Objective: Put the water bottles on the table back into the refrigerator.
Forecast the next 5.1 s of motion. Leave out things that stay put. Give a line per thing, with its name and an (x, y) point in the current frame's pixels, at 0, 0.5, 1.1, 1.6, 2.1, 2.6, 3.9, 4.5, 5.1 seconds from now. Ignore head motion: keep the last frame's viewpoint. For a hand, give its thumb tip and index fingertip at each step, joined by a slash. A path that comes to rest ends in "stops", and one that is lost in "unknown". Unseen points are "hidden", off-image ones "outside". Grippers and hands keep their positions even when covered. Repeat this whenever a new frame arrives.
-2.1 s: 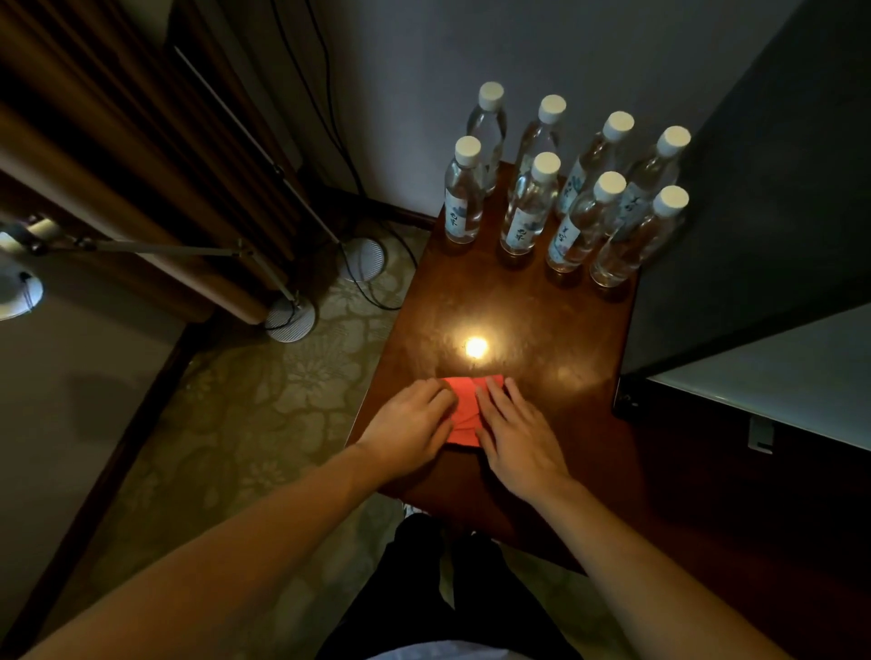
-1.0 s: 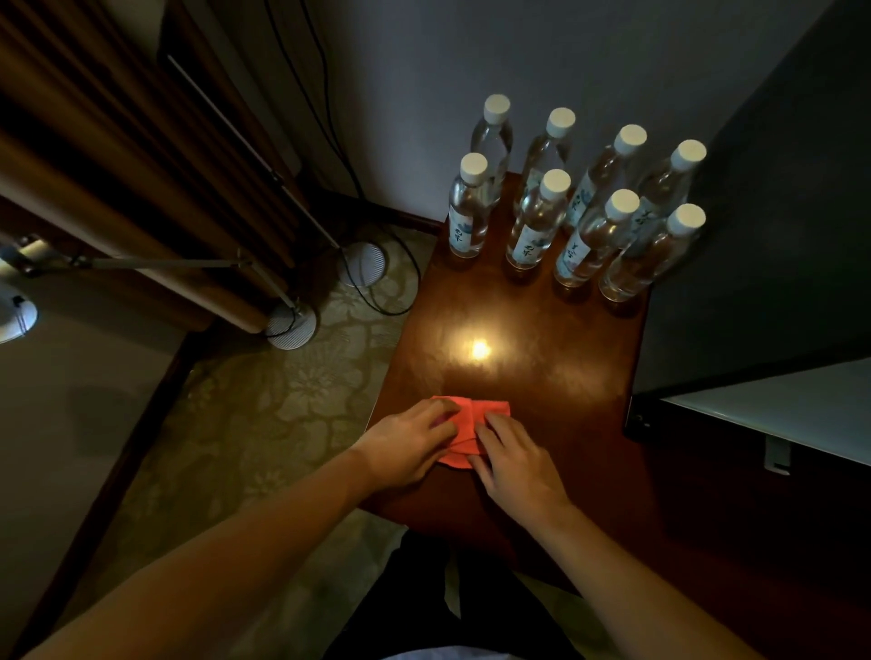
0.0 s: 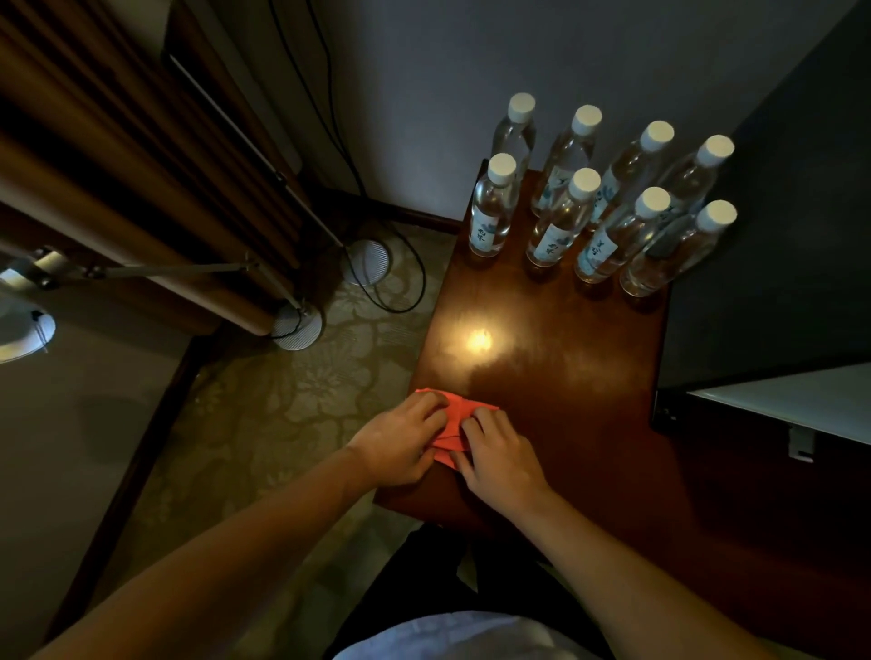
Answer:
red cleaning cloth: (453, 427) (442, 464) (432, 472) (439, 460) stops
clear water bottle with white cap: (493, 208) (493, 208) (493, 208) (493, 208) (493, 208) (493, 208) (493, 237) (542, 350) (731, 404)
left hand: (436, 452)/(442, 423) (425, 488)/(429, 457) (507, 487)/(501, 457) (722, 481)/(717, 459) (785, 460)/(791, 442) (701, 388)/(702, 372) (430, 334)/(429, 311) (544, 396)/(513, 321) (724, 471)/(704, 412)
right hand: (451, 453)/(467, 434) (441, 491)/(451, 458) (549, 510)/(538, 474) (784, 492)/(774, 450) (843, 483)/(840, 450) (746, 419)/(740, 386) (510, 248)/(496, 216) (591, 342)/(569, 322) (754, 451)/(802, 395)

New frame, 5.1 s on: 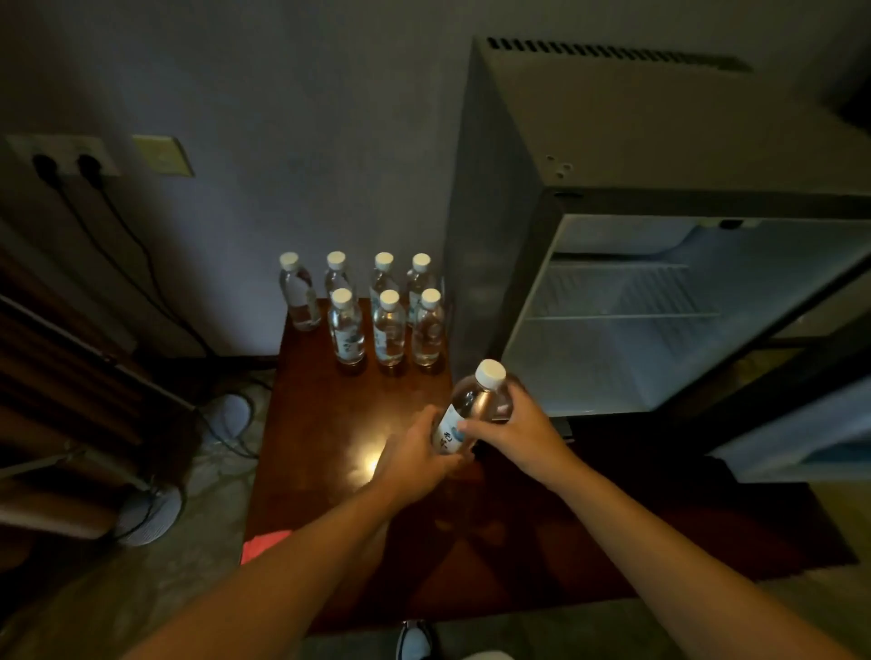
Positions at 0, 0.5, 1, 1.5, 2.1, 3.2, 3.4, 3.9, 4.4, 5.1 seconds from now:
clear water bottle with white cap: (468, 410) (523, 413) (521, 387) (519, 378) (516, 353) (510, 304) stops
left hand: (473, 456)/(453, 421) (483, 442)/(474, 403) (482, 384)/(468, 363) (490, 374)/(477, 367) (483, 375)/(474, 368) (481, 372)/(468, 362) (481, 372)/(469, 362) (477, 375)/(469, 365) (439, 420)/(439, 413) (349, 389)/(354, 378)
right hand: (459, 427)/(474, 384) (513, 429)/(527, 392) (505, 401)/(519, 369) (503, 394)/(509, 360) (499, 373)/(506, 335) (493, 316)/(501, 310) unknown

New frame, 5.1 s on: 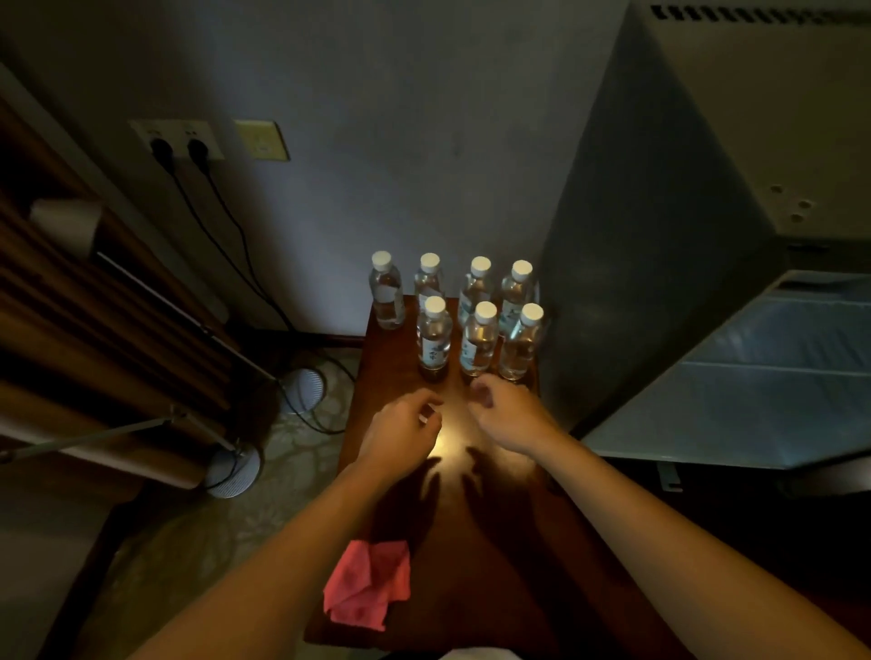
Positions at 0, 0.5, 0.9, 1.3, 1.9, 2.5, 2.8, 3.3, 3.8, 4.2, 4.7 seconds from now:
clear water bottle with white cap: (434, 336) (429, 337) (420, 341) (423, 380) (469, 420) (577, 465) (620, 469) (633, 426) (623, 408) (627, 369) (625, 347)
left hand: (439, 412)/(444, 399) (388, 365)/(394, 352) (378, 370)/(383, 357) (392, 401)/(390, 374) (462, 458)/(453, 412) (574, 520)/(573, 467) (596, 497)/(596, 440) (593, 439)/(566, 395) (604, 418)/(579, 395) (596, 418)/(584, 404) (592, 417)/(577, 400)
right hand: (466, 399)/(465, 383) (421, 319)/(435, 285) (426, 336)/(415, 312) (415, 350)/(426, 343) (465, 393)/(478, 393) (579, 492)/(598, 443) (630, 488)/(648, 443) (645, 442)/(663, 400) (633, 425)/(650, 383) (634, 380)/(655, 341) (628, 361)/(656, 319)

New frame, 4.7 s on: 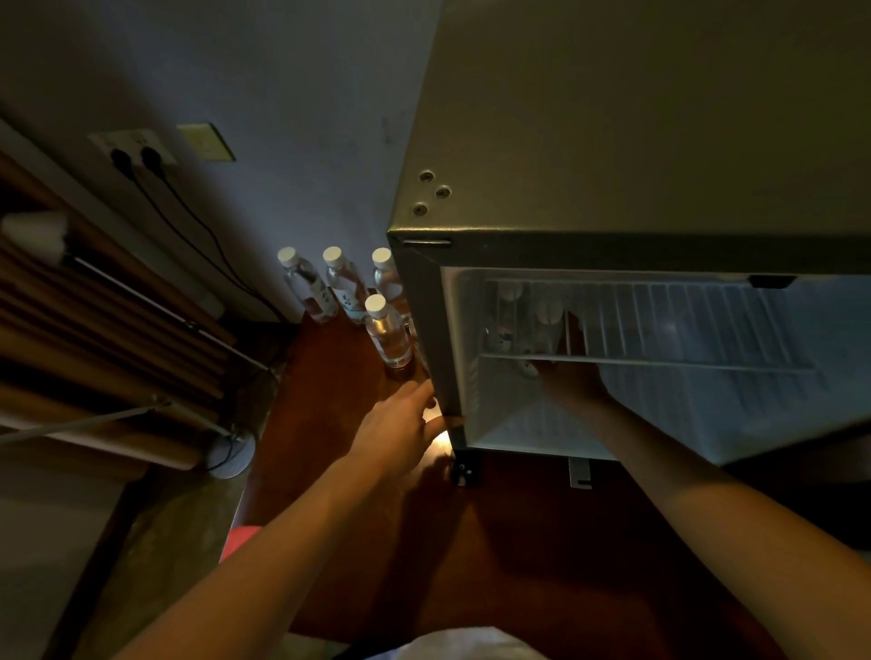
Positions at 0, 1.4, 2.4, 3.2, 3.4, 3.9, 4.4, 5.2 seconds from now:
clear water bottle with white cap: (543, 336) (555, 319) hidden hidden hidden hidden hidden hidden
clear water bottle with white cap: (388, 332) (388, 332) (388, 332) (381, 332) (378, 336) (353, 373) (353, 410) (478, 466)
left hand: (450, 413)/(445, 396) (453, 414)/(444, 389) (368, 437)/(373, 419) (309, 367)/(314, 350) (311, 363)/(317, 349) (312, 380)/(315, 360) (333, 447)/(331, 394) (457, 523)/(458, 468)
right hand: (521, 353)/(558, 307) (541, 345)/(569, 320) (393, 456)/(405, 437) (350, 316)/(381, 290) (349, 317)/(370, 299) (330, 350)/(340, 333) (312, 396)/(321, 375) (436, 484)/(489, 427)

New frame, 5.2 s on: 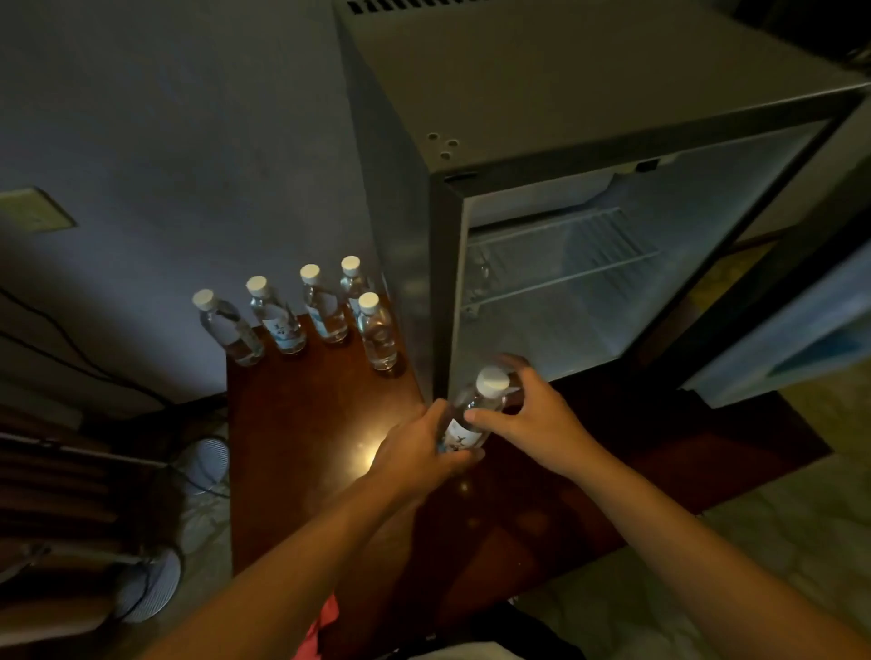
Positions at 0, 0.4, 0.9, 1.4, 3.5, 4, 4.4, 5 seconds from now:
clear water bottle with white cap: (474, 411) (504, 392) (527, 357) (528, 341) (512, 270) stops
left hand: (486, 450)/(463, 415) (499, 419)/(478, 390) (448, 382)/(429, 375) (447, 370)/(434, 361) (445, 370)/(431, 364) (443, 393)/(433, 384) (402, 419)/(397, 413) (316, 406)/(318, 405)
right hand: (466, 417)/(484, 359) (495, 407)/(502, 378) (513, 366)/(524, 335) (517, 356)/(521, 322) (509, 299)/(525, 270) (509, 348)/(508, 334) (462, 403)/(459, 405) (346, 374)/(342, 363)

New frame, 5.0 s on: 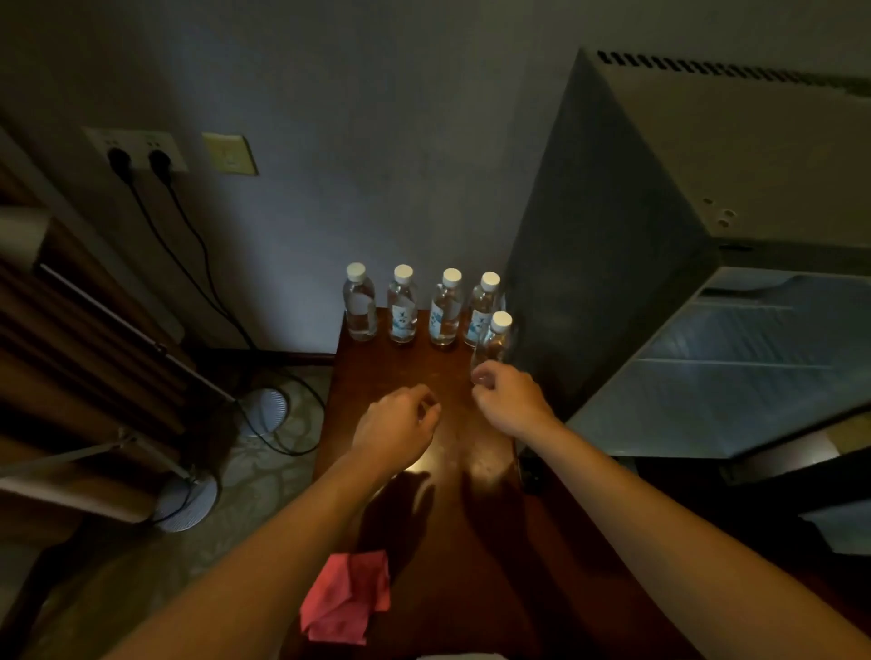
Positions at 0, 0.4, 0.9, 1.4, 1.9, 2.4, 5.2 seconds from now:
clear water bottle with white cap: (491, 344) (487, 349) (479, 355) (448, 391) (487, 430) (572, 462) hidden
left hand: (441, 404)/(439, 402) (415, 378)/(415, 368) (408, 376)/(409, 369) (424, 400)/(421, 382) (480, 460)/(462, 412) (576, 500)/(561, 458) (560, 414)/(549, 411)
right hand: (473, 383)/(468, 370) (482, 332)/(500, 309) (475, 347)/(483, 326) (456, 368)/(459, 351) (506, 407)/(508, 392) (601, 443)/(617, 413) unknown

